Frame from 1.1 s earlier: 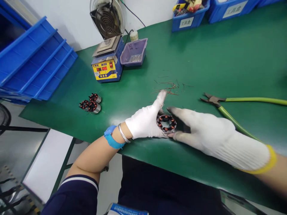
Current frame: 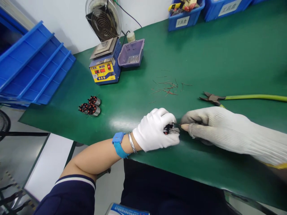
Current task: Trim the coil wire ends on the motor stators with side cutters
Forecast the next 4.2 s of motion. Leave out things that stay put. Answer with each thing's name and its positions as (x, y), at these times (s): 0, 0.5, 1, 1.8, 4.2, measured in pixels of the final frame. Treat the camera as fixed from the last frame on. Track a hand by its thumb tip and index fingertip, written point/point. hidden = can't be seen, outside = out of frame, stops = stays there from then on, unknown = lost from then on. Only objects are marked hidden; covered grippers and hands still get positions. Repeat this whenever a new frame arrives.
copper-wound motor stator: (170, 128) (171, 129) (168, 126) (169, 128) (174, 125)
left hand: (174, 129)/(172, 125) (174, 128)/(172, 126) (170, 130)/(171, 126) (171, 128)/(170, 128) (185, 131)/(175, 112)
right hand: (181, 126)/(188, 131) (189, 128)/(195, 133) (179, 126)/(186, 132) (179, 115)/(181, 116) (186, 124)/(193, 131)

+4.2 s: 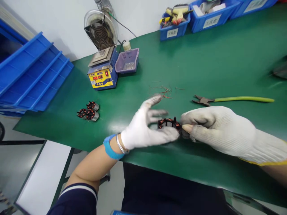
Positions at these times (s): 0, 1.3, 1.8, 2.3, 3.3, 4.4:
green-handled side cutters: (216, 102) (216, 102) (203, 109) (190, 118) (167, 132) (176, 122)
copper-wound motor stator: (169, 127) (148, 115) (146, 112) (148, 112) (151, 114) (145, 120)
left hand: (178, 133)/(170, 115) (152, 119)/(153, 113) (151, 110)/(152, 113) (152, 110)/(153, 112) (153, 113)/(156, 114) (152, 132)/(146, 106)

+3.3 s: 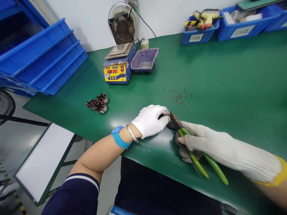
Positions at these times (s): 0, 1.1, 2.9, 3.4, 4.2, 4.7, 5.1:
green-handled side cutters: (187, 136) (193, 129) (259, 116) stops
copper-wound motor stator: (162, 116) (155, 121) hidden hidden hidden hidden hidden
copper-wound motor stator: (101, 107) (101, 107) (173, 123) (177, 123) (175, 126) (177, 128) (175, 130)
left hand: (165, 115)/(167, 117) (161, 134)/(158, 107) (174, 132)/(169, 114) (173, 131)/(176, 103) (182, 137)/(179, 119) (183, 141)/(180, 107) (180, 142)/(179, 107)
right hand: (174, 139)/(168, 130) (181, 128)/(181, 113) unknown

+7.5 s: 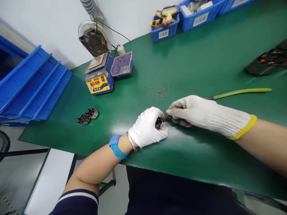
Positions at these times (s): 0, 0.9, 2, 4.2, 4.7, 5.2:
green-handled side cutters: (218, 97) (218, 97) (218, 97) (218, 97) (218, 97) (185, 95)
copper-wound motor stator: (159, 123) (159, 124) (159, 121) (150, 119) (144, 114) (142, 113)
left hand: (164, 123)/(161, 119) (162, 122)/(163, 122) (147, 101)/(150, 105) (159, 124)/(152, 109) (148, 117)/(148, 112) (147, 111)/(149, 113)
right hand: (165, 111)/(172, 118) (172, 118)/(183, 124) (170, 120)/(176, 126) unknown

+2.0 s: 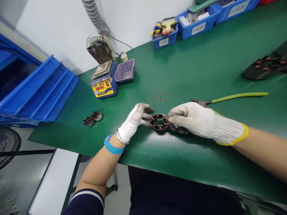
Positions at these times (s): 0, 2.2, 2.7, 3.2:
green-handled side cutters: (214, 102) (214, 102) (214, 102) (183, 99)
copper-wound motor stator: (159, 123) (151, 121) (145, 117) (143, 115)
left hand: (148, 105)/(151, 108) (160, 126)/(153, 112) (149, 120)/(150, 115) (148, 114)/(150, 116)

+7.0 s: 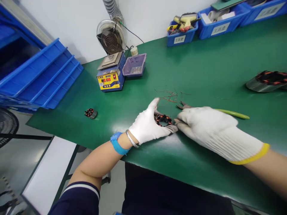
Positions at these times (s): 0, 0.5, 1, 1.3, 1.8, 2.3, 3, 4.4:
copper-wound motor stator: (163, 121) (168, 128) (168, 130) (167, 131) (165, 126) (169, 132) (171, 133) (180, 131)
left hand: (173, 129)/(157, 97) (176, 139)/(166, 100) (173, 141)/(169, 106) (169, 139)/(169, 123) (175, 134)/(173, 120) (174, 135)/(172, 130) (173, 133)/(171, 132) (172, 126)/(156, 130)

